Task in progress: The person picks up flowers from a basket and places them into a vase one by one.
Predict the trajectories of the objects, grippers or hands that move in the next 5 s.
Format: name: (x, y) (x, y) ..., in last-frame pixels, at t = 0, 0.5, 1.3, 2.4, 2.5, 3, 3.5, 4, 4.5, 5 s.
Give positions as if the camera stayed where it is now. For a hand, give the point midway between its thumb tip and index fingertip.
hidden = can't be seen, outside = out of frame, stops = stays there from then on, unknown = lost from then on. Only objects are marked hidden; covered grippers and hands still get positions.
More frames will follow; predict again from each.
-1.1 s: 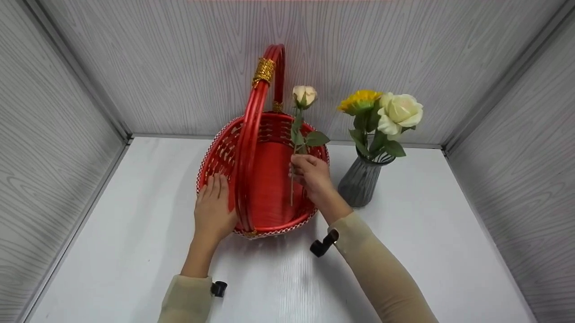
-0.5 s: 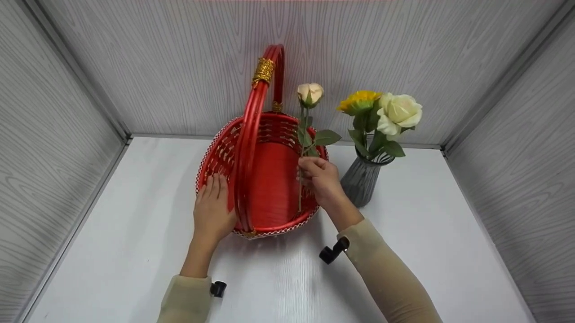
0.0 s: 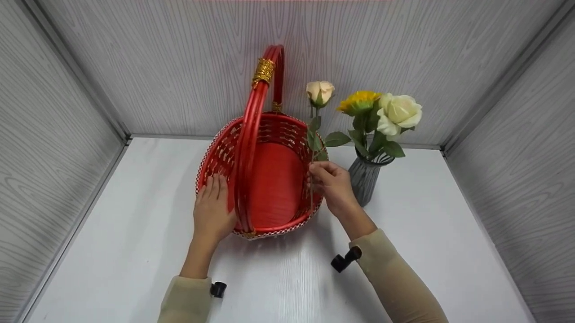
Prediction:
peach rose with leafy stem: (315, 135) (320, 138) (356, 127) (411, 101) (412, 94) (423, 78) (425, 83) (401, 91) (381, 98) (367, 118)
right hand: (307, 162) (314, 168) (341, 167) (378, 140) (381, 133) (390, 115) (390, 117) (378, 125) (368, 131) (374, 145)

